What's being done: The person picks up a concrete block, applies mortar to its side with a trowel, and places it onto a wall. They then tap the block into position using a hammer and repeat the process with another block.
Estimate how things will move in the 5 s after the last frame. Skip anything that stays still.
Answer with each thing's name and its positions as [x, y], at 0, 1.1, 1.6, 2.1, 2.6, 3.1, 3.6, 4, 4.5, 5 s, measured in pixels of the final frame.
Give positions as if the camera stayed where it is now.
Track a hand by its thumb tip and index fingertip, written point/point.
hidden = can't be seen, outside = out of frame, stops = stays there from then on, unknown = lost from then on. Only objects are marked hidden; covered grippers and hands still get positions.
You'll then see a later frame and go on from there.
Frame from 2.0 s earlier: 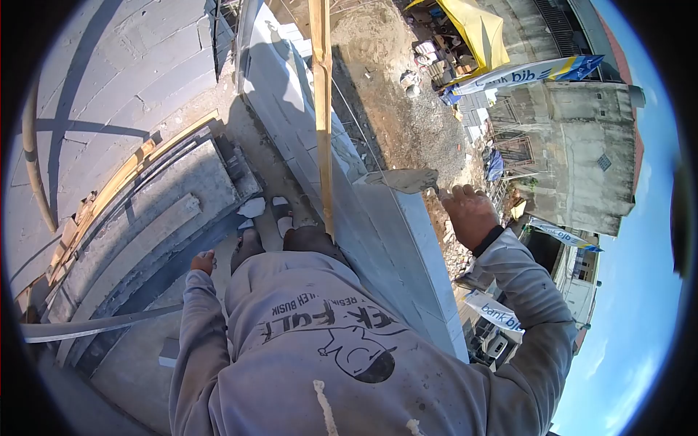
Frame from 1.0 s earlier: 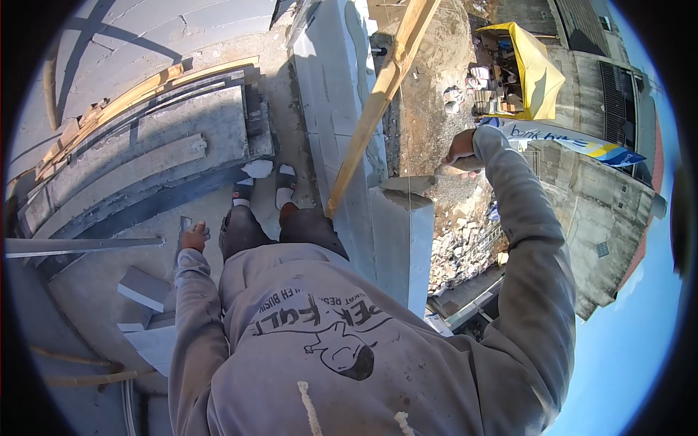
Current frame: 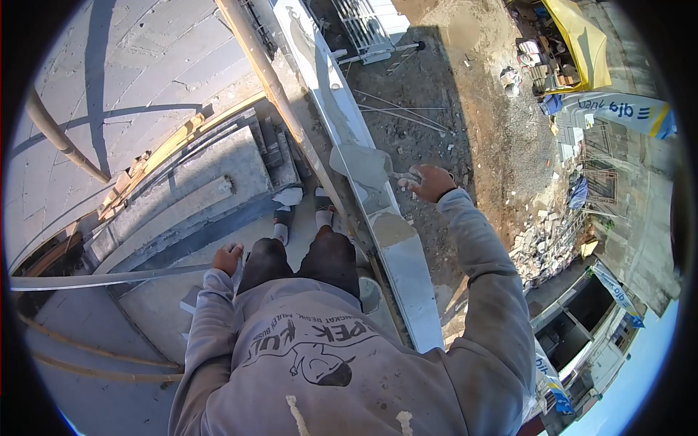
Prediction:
metal trowel with wooden handle: [373, 168] [412, 205] [404, 208] [466, 185] [421, 199] [414, 214] [441, 246] [479, 310] [369, 300] [324, 328]
left hand: [240, 245]/[239, 248] [256, 222]/[258, 224] [225, 251]/[226, 253] [256, 224]/[257, 223] [249, 240]/[249, 242] [254, 216]/[255, 216] [209, 240]/[210, 240] [220, 219]/[218, 217] [231, 221]/[227, 216] [265, 247]/[263, 240]
right hand: [404, 184]/[415, 175] [448, 224]/[458, 210] [421, 199]/[447, 199] [502, 207]/[514, 196] [442, 265]/[451, 245] [418, 280]/[424, 270] [422, 348]/[431, 333] [405, 397]/[431, 393] [328, 363]/[345, 361] [314, 352]/[316, 352]

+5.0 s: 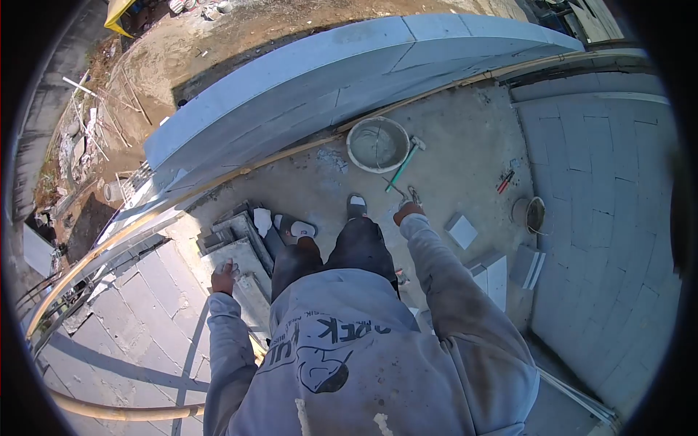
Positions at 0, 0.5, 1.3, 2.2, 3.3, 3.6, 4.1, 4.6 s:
metal trowel with wooden handle: [401, 192] [389, 155] stops
left hand: [228, 260]/[232, 260] [295, 251]/[290, 251] [360, 222]/[353, 222] [517, 207]/[513, 204] [545, 300]/[546, 297] [507, 323]/[507, 323] [497, 320]/[498, 316] [496, 330]/[496, 327]
right hand: [401, 215]/[407, 212] [416, 192]/[419, 185] [395, 326]/[392, 328] [452, 314]/[447, 314] [505, 292]/[502, 285] [490, 261]/[491, 252] [494, 264]/[492, 256] [488, 267]/[489, 255]

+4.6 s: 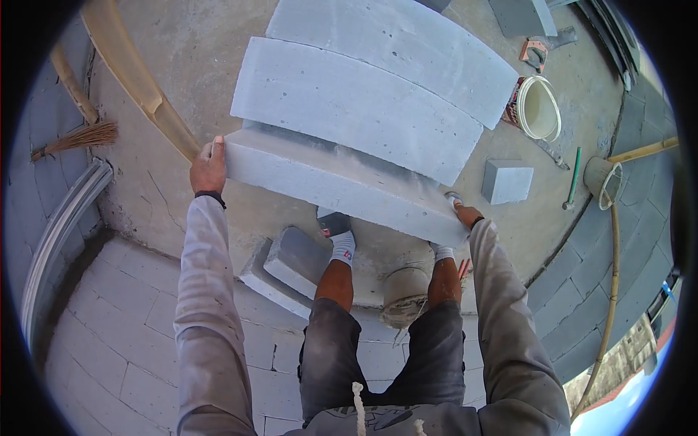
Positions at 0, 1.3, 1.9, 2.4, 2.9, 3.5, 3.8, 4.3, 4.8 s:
long light-grey concrete block: [340, 183] [554, 347] [608, 333] [666, 263] hidden hidden hidden hidden hidden
left hand: [220, 138]/[220, 145] [331, 288]/[319, 265] [622, 237]/[602, 221] unknown
right hand: [453, 199]/[461, 212] [545, 379]/[576, 349] [592, 373]/[609, 353] [664, 309]/[665, 298] unknown

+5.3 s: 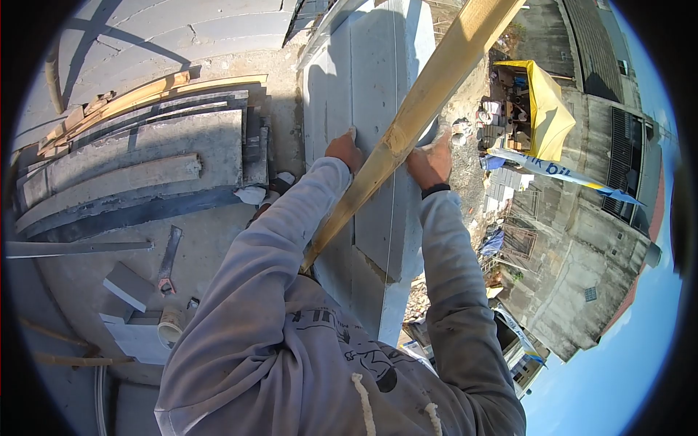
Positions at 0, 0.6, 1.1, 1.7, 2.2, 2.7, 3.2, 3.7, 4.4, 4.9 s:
long light-grey concrete block: [387, 147] [383, 165] [384, 158] [391, 150] [391, 149] [389, 153] [383, 144] [379, 130] [398, 120] [393, 118]
left hand: [368, 151]/[349, 131] [357, 149]/[349, 131] [355, 151]/[350, 134] [358, 138]/[349, 135] [359, 139]/[354, 138] [355, 142]/[351, 141] [354, 133]/[348, 132] [354, 134]/[350, 134] [375, 139]/[374, 143] [367, 139]/[364, 141]
right hand: [404, 139]/[442, 123] [394, 144]/[439, 126] [395, 145]/[440, 126] [418, 136]/[429, 129] [418, 135]/[430, 128] [417, 137]/[429, 129] stops

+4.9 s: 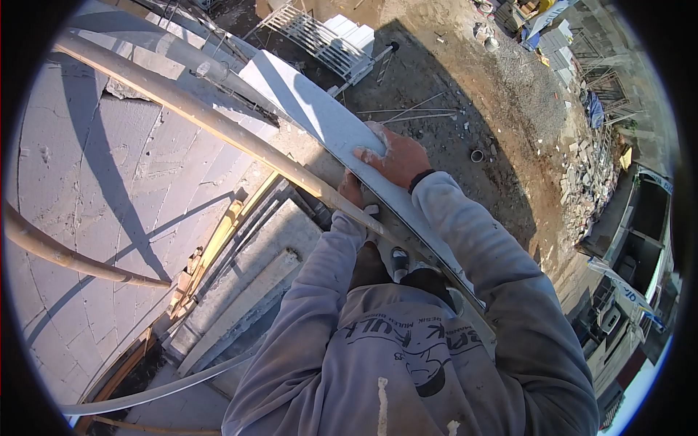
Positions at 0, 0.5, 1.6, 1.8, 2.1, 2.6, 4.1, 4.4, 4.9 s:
long light-grey concrete block: [347, 142] [350, 144] [345, 143] [344, 142] [342, 139] [350, 148] [384, 178] [383, 172] [383, 172]
left hand: [354, 168]/[360, 165] [356, 172]/[360, 170] [330, 158]/[349, 153] [303, 141]/[321, 135] [325, 127]/[319, 119] [329, 130]/[316, 121] [337, 135]/[325, 127] [320, 197]/[308, 192] [399, 338]/[394, 325]
right hand: [360, 155]/[376, 128] [358, 157]/[375, 128] [359, 155]/[376, 129] [360, 155]/[378, 129] [362, 153]/[378, 129] [441, 120]/[422, 146] [578, 320]/[560, 312] [527, 382]/[517, 379] [415, 366]/[409, 366]

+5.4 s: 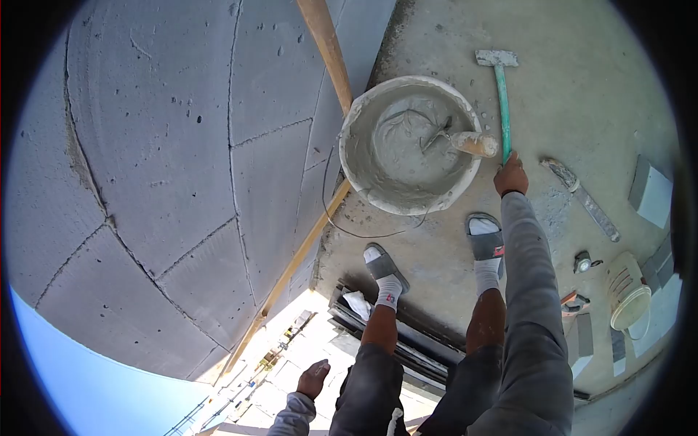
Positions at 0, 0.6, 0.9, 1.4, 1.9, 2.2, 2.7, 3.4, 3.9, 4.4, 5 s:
mallet with green handle: [503, 104] [659, 188] outside [170, 380] [187, 365] [184, 366] [188, 364] [186, 369] [193, 372] stops
left hand: [327, 367]/[324, 363] [288, 419]/[299, 410] [278, 392]/[291, 390] [223, 401]/[234, 393] [212, 384]/[227, 380] [210, 383]/[222, 378] [204, 388]/[219, 383] [206, 388]/[216, 385] [211, 383]/[223, 379] stops
right hand: [503, 168]/[516, 155] [586, 409]/[600, 395] unknown

